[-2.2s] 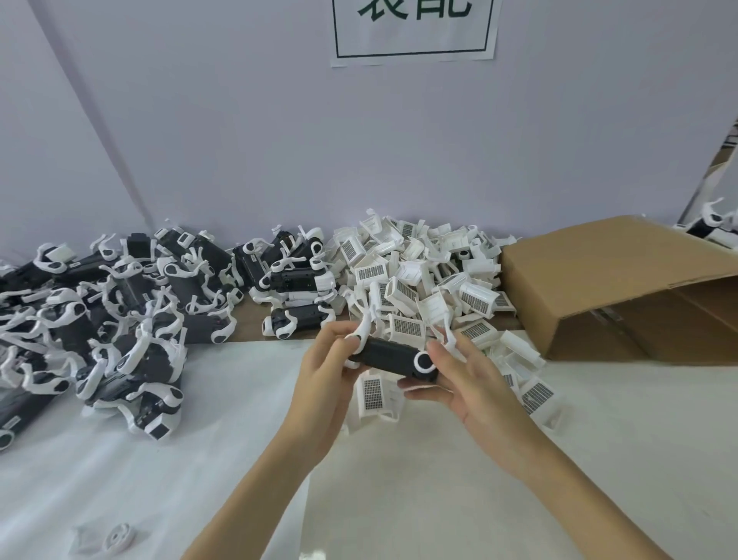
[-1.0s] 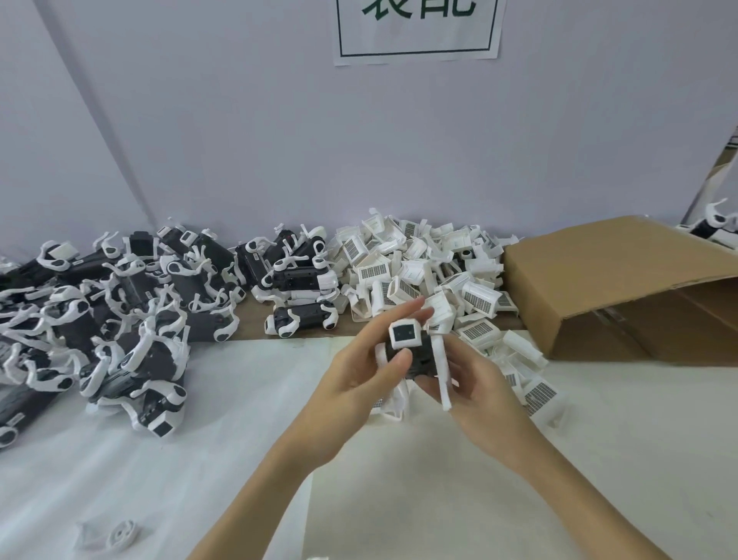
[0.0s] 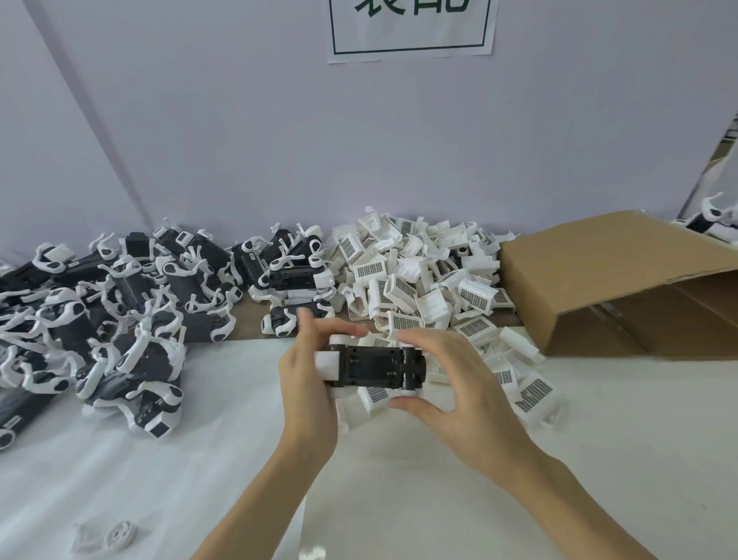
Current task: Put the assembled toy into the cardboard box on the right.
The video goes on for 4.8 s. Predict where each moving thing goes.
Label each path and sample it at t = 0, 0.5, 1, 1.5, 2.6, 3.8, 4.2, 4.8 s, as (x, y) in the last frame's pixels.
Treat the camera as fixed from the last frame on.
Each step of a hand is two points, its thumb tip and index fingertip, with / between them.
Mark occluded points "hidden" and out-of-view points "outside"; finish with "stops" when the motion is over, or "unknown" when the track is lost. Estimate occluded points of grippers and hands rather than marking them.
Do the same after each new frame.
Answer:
black robot dog toy body with white legs: (372, 366) (381, 355) (382, 361) (307, 336) (399, 391) (404, 366) (404, 364) (415, 385)
white cover with black grille: (375, 397) (375, 397) (375, 397) (376, 384) (425, 346) (401, 352) (402, 352) (418, 373)
left hand: (313, 309)/(356, 338) (354, 325)/(354, 319) (369, 315)/(351, 334) (286, 312)/(289, 329) (372, 329)/(381, 356) (405, 358)/(398, 337) (406, 372)/(394, 343) (421, 380)/(418, 348)
right hand: (389, 398)/(400, 334) (406, 370)/(413, 322) (409, 358)/(411, 336) (378, 422)/(361, 407) (415, 364)/(419, 341) (403, 376)/(409, 336) (405, 381)/(415, 330) (423, 353)/(409, 332)

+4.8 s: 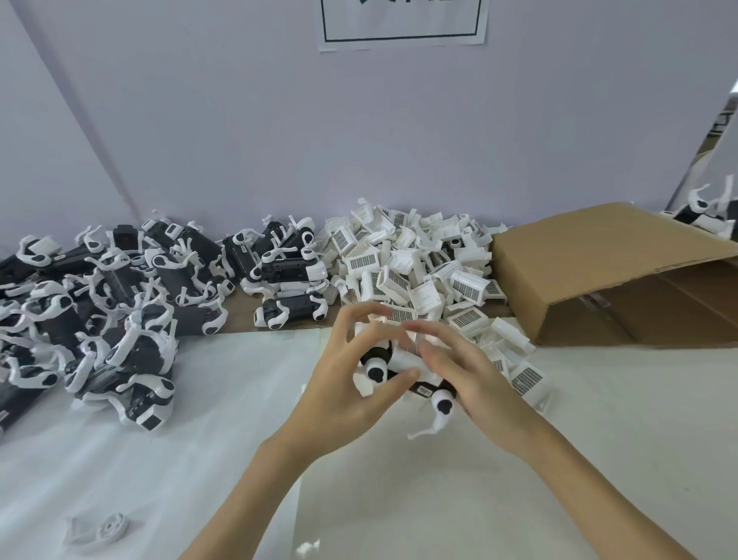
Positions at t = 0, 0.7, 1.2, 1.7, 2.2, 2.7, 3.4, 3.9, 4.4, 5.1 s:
black robot dog toy body with white legs: (407, 374) (396, 349) (396, 353) (398, 355) (409, 366) (396, 362) (404, 356) (409, 360) (383, 344) (623, 159)
white cover with black grille: (409, 361) (399, 354) (400, 357) (402, 358) (415, 357) (404, 350) (417, 352) (425, 353) (390, 334) hidden
left hand: (413, 369)/(409, 338) (392, 349)/(370, 325) (390, 353)/(368, 329) (393, 347)/(379, 325) (406, 364)/(393, 316) (392, 333)/(383, 342) (406, 339)/(416, 324) (409, 388)/(402, 332) (379, 336)/(372, 329) (305, 318)/(320, 330)
right hand: (415, 342)/(401, 322) (410, 353)/(416, 303) (404, 366)/(406, 311) (401, 362)/(411, 306) (423, 337)/(418, 310) (392, 380)/(397, 307) (419, 368)/(425, 294) (419, 379)/(411, 314) (394, 373)/(395, 318) (627, 211)/(550, 228)

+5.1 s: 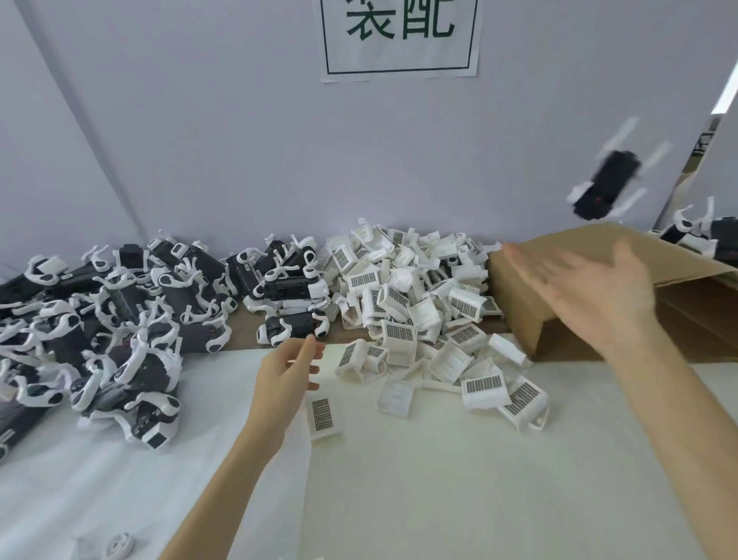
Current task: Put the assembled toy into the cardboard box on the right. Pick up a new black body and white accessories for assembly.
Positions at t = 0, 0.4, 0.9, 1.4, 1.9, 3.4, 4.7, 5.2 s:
black robot dog toy body with white legs: (293, 327) (293, 327) (324, 328) (412, 353) (405, 354) (412, 376) (393, 371) (376, 380)
left hand: (308, 335)/(323, 347) (309, 354)/(296, 333) (309, 343)/(320, 317) (386, 356)/(376, 309) (384, 361)/(361, 321) (449, 392)/(426, 332) (355, 319)/(370, 347) (312, 315)/(360, 352)
right hand: (613, 233)/(543, 248) (495, 313)/(459, 326) (447, 343)/(427, 344) (443, 349)/(435, 338) (433, 361)/(429, 332) (418, 394)/(406, 349) (413, 385)/(412, 333) (389, 408)/(408, 337)

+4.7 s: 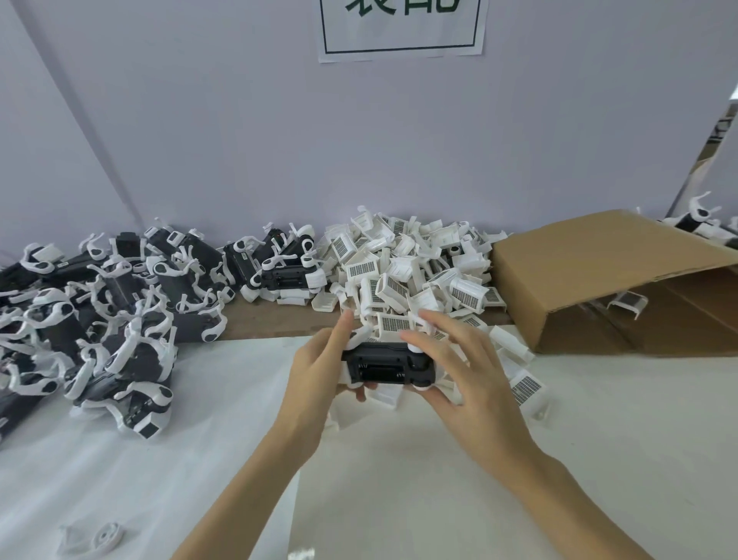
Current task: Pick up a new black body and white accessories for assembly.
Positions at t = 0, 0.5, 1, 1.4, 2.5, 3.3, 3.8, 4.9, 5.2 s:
black robot dog toy body with white legs: (389, 364) (371, 373) (393, 368) (421, 380) (371, 363) (304, 352) (319, 356) (391, 381) (407, 368)
white cover with black grille: (384, 395) (384, 395) (384, 395) hidden hidden (405, 390) (421, 358) (394, 368) (409, 355)
left hand: (350, 310)/(367, 338) (305, 305)/(355, 343) (331, 317)/(363, 328) (429, 409)/(404, 344) (309, 304)/(359, 339) (244, 333)/(286, 334) (266, 331)/(302, 333) (342, 312)/(372, 351) (409, 381)/(403, 339)
right hand: (410, 378)/(409, 325) (384, 401)/(405, 329) (425, 337)/(442, 321) (457, 332)/(428, 361) (373, 400)/(401, 352) (402, 407)/(393, 372) (426, 359)/(427, 359) (397, 398)/(390, 341) (407, 385)/(418, 346)

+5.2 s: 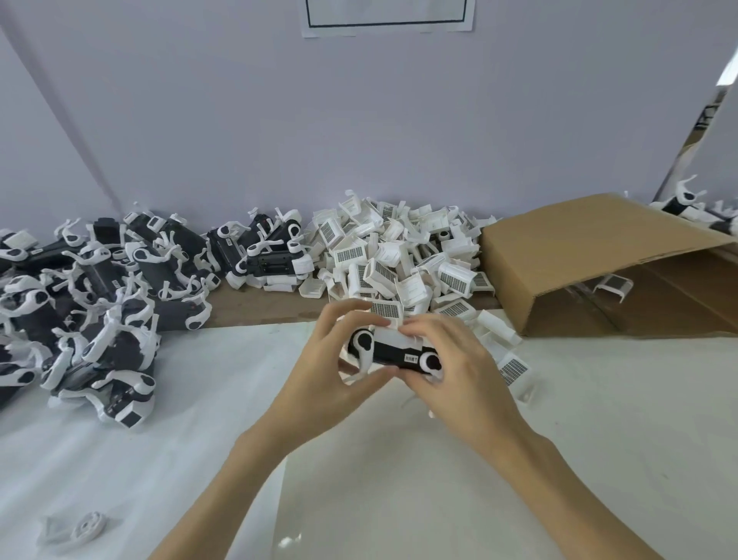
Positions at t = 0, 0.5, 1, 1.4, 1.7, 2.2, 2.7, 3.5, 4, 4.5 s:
black robot dog toy body with white legs: (393, 352) (395, 348) (392, 345) (388, 346) (382, 360) (388, 362) (373, 347) (369, 338) (396, 362) (363, 345)
white cover with black grille: (395, 339) (398, 342) (396, 346) (392, 352) (389, 366) (396, 360) (384, 343) (375, 326) (373, 334) (370, 342)
left hand: (395, 365)/(389, 324) (390, 359)/(388, 326) (390, 352)/(373, 314) (382, 351)/(367, 328) (381, 344)/(371, 332) (388, 356)/(382, 320) (391, 333)/(365, 333) (337, 315)/(364, 317) (447, 385)/(400, 324) (340, 306)/(347, 338)
right hand: (393, 370)/(404, 330) (396, 361)/(401, 304) (389, 360)/(405, 303) (393, 350)/(397, 310) (392, 360)/(398, 307) (409, 335)/(400, 307) (383, 377)/(383, 313) (405, 343)/(399, 327) (393, 379)/(387, 321) (377, 367)/(385, 340)

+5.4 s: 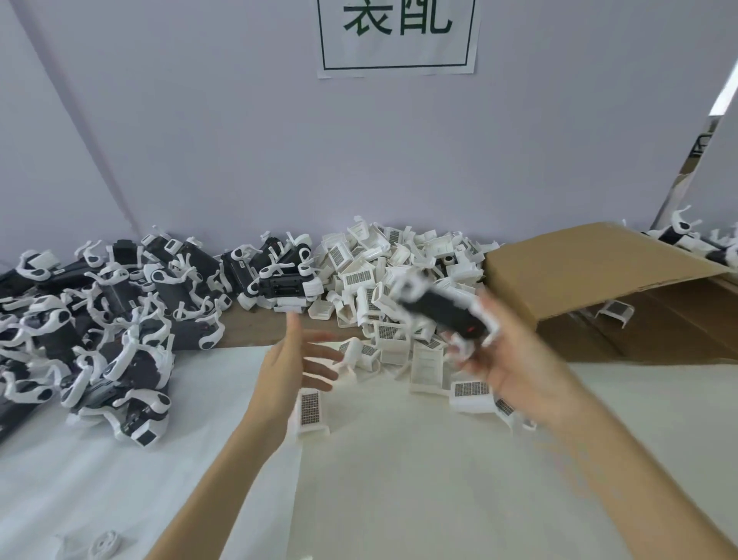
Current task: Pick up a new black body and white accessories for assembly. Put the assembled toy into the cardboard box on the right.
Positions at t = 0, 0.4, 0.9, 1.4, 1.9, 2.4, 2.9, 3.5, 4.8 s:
black robot dog toy body with white legs: (285, 286) (285, 286) (285, 286) (291, 278) (361, 356) (383, 374) (378, 382) (386, 377) (376, 388)
left hand: (294, 310)/(339, 340) (297, 353)/(305, 360) (314, 313)/(324, 287) (302, 304)/(300, 291) (361, 379)/(324, 376) (355, 384)/(350, 338) (366, 413)/(361, 351) (350, 403)/(365, 375) (371, 424)/(356, 349)
right hand: (478, 290)/(444, 313) (508, 281)/(474, 291) (432, 361)/(415, 378) (435, 359)/(420, 378) (407, 370)/(408, 335) (404, 372)/(392, 350) (427, 367)/(399, 348) (434, 353)/(408, 355) (402, 412)/(402, 349)

